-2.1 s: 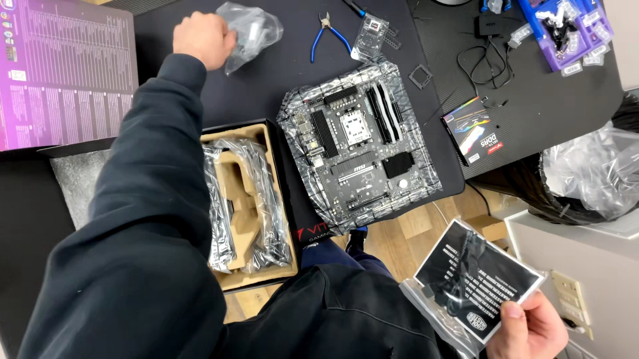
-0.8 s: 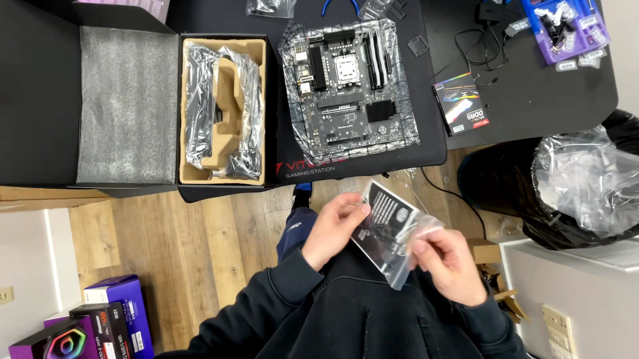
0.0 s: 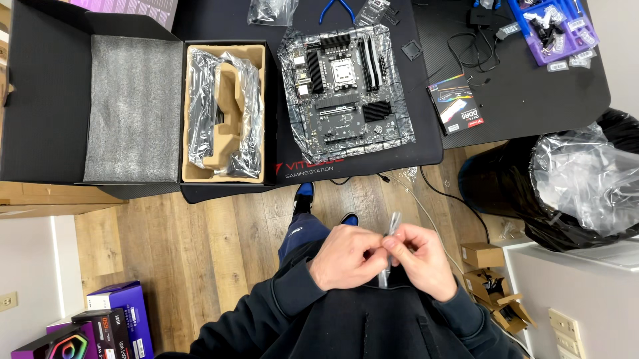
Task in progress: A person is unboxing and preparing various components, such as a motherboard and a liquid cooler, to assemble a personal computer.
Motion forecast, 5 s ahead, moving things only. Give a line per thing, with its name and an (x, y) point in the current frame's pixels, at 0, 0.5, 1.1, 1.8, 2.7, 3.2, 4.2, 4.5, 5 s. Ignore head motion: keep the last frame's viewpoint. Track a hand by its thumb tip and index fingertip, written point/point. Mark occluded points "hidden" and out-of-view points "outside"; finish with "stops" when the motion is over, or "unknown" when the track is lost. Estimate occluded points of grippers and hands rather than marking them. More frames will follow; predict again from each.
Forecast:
clear bag with black warranty booklet: (389, 247) (379, 234) (381, 223) (393, 244) (373, 220) (316, 196) (264, 151) (264, 162) (256, 142)
bundled black cable: hidden hidden hidden hidden (376, 232) (362, 202) outside (321, 0) outside
left hand: (382, 248)/(387, 261) (347, 223)/(335, 235) (385, 234)/(374, 247) (393, 235)/(378, 240) (363, 198)/(366, 200) (296, 174)/(304, 175) (233, 138)/(247, 134) (232, 151)/(244, 147) (222, 140)/(232, 133)
right hand: (384, 239)/(394, 256) (396, 236)/(409, 259) (394, 240)/(382, 213) (392, 251)/(392, 235) (387, 244)/(386, 226) (377, 213)/(377, 195) (331, 0)/outside (328, 12)/(333, 9) (308, 84)/(286, 101)

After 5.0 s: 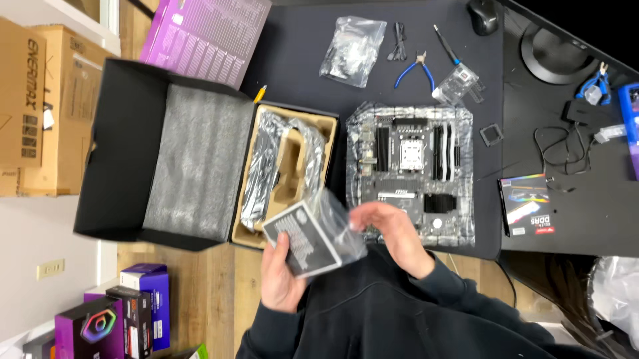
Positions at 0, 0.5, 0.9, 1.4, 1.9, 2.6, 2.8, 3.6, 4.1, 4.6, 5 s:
clear bag with black warranty booklet: (315, 235) (310, 266) (350, 290) (349, 308) (347, 312) (343, 315) (341, 315) (359, 309) (432, 267) (330, 296) (262, 187)
left hand: (283, 235)/(291, 216) (287, 264)/(292, 245) (325, 321)/(311, 282) (347, 312)/(342, 311) (343, 316)/(338, 314) (341, 319)/(334, 318) (338, 321)/(330, 321) (333, 323)/(325, 325) (300, 321)/(298, 325) (308, 296)/(315, 287) (258, 204)/(259, 206)
right hand: (386, 211)/(356, 212) (368, 277)/(368, 277) (365, 302)/(366, 301) (356, 313)/(358, 311) (351, 321)/(352, 317) (347, 321)/(348, 320) (351, 319)/(351, 316) (398, 301)/(396, 303) (453, 298)/(451, 296) (350, 305)/(345, 300) (383, 299)/(379, 289)

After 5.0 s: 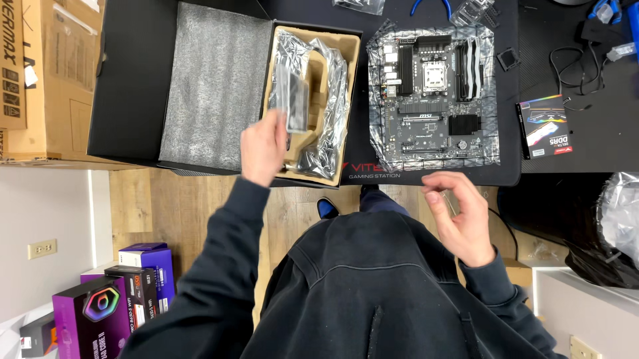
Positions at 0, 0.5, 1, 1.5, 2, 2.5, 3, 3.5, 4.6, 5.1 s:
large clear zip bag of accessories: (358, 6) (358, 6) (358, 6) outside outside (375, 236) (395, 252) (404, 228) (284, 214) (271, 184)
clear bag with black warranty booklet: (291, 98) (306, 104) stops
small red-striped bag of metal brackets: hidden hidden hidden hidden hidden hidden hidden hidden (502, 92) outside
left hand: (286, 120)/(286, 124) (300, 115)/(294, 114) (291, 164)/(293, 172) (291, 224)/(300, 228) (308, 154)/(314, 132) (344, 207)/(383, 213) (366, 219)/(398, 227) (356, 205)/(388, 208) (241, 206)/(276, 191) (226, 173)/(259, 161)
right hand: (432, 189)/(427, 181) (429, 194)/(425, 187) (438, 87)/(436, 80) outside outside (420, 305)/(405, 269) (423, 274)/(436, 258) (460, 238)/(452, 233) (509, 112)/(505, 106) outside/(419, 1)

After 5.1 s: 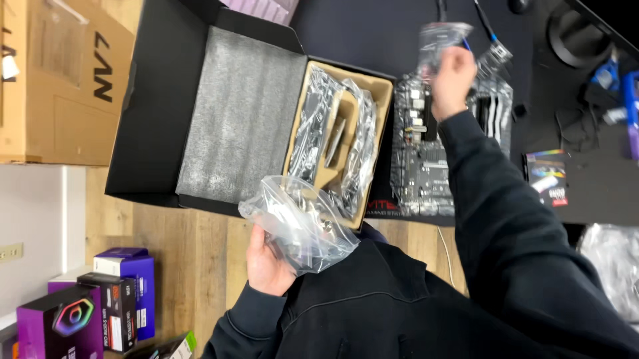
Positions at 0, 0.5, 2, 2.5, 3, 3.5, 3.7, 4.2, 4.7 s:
large clear zip bag of accessories: (298, 225) (302, 207) (325, 275) (324, 252) (307, 243) (299, 221) (312, 212) (325, 242) (339, 253)
small red-striped bag of metal brackets: (440, 48) (369, 25) stops
small clear hardware bag with white label: hidden hidden hidden (349, 258) (428, 46) (350, 27) stops
left hand: (258, 218)/(289, 202) (262, 207)/(287, 183) (282, 254)/(320, 245) (273, 244)/(311, 231) (263, 240)/(298, 217) (259, 227)/(283, 202) (267, 219)/(293, 200) (281, 235)/(311, 218) (287, 249)/(324, 235)
right hand: (456, 52)/(453, 53) (396, 22)/(406, 21) (339, 277)/(343, 264) (356, 257)/(356, 254) (432, 53)/(433, 51) (392, 14)/outside (360, 123)/(357, 125) (349, 253)/(348, 230) (396, 264)/(399, 260)

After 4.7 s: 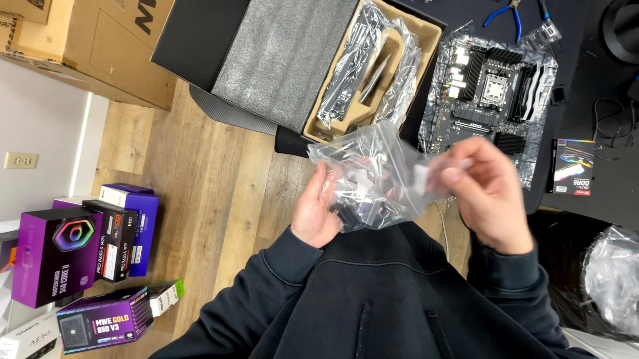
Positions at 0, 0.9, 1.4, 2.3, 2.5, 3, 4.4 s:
large clear zip bag of accessories: (371, 177) (341, 150) (365, 148) (374, 190) (371, 187) (354, 155) (386, 189)
small clear hardware bag with white label: (431, 177) outside outside outside outside outside hidden
small clear hardware bag with white label: hidden hidden hidden (407, 184) (448, 150) outside (432, 5)
left hand: (321, 161)/(358, 160) (301, 139)/(327, 136) (326, 136)/(364, 135) (330, 165)/(356, 168) (325, 167)/(360, 169) (311, 140)/(350, 139) (343, 164)/(383, 166)
right hand: (442, 171)/(446, 167) outside (540, 38)/(528, 43) (398, 178)/(402, 174) (469, 151)/(473, 154) outside (411, 213)/(413, 203)

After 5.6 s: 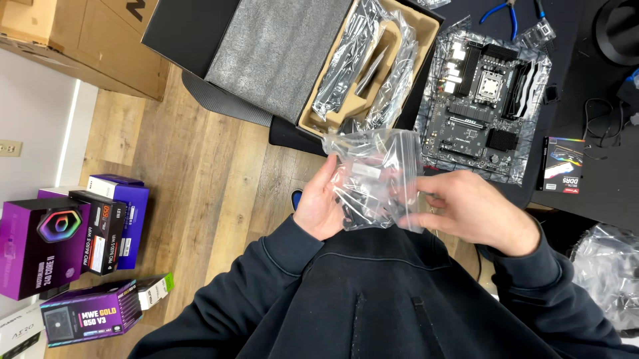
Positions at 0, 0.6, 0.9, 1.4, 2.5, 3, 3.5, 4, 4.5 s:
large clear zip bag of accessories: (375, 181) (374, 167) (380, 173) (375, 176) (361, 146) (353, 106) (356, 110) (342, 116) (336, 167)
purple thermal paste syringe with black clips: hidden hidden (372, 171) (344, 190) (487, 111) outside outside outside hidden
left hand: (336, 151)/(384, 156) (331, 137)/(377, 145) (338, 152)/(372, 158) (332, 140)/(373, 148) (313, 123)/(364, 120) (305, 85)/(349, 83) (307, 98)/(348, 92) (291, 103)/(337, 91) (291, 150)/(323, 141)
right hand: (403, 225)/(404, 203) (395, 184)/(381, 165) (375, 189)/(368, 181) (350, 212)/(340, 189) (516, 131)/(505, 127) outside outside (447, 106)/(409, 110) (382, 185)/(396, 186)

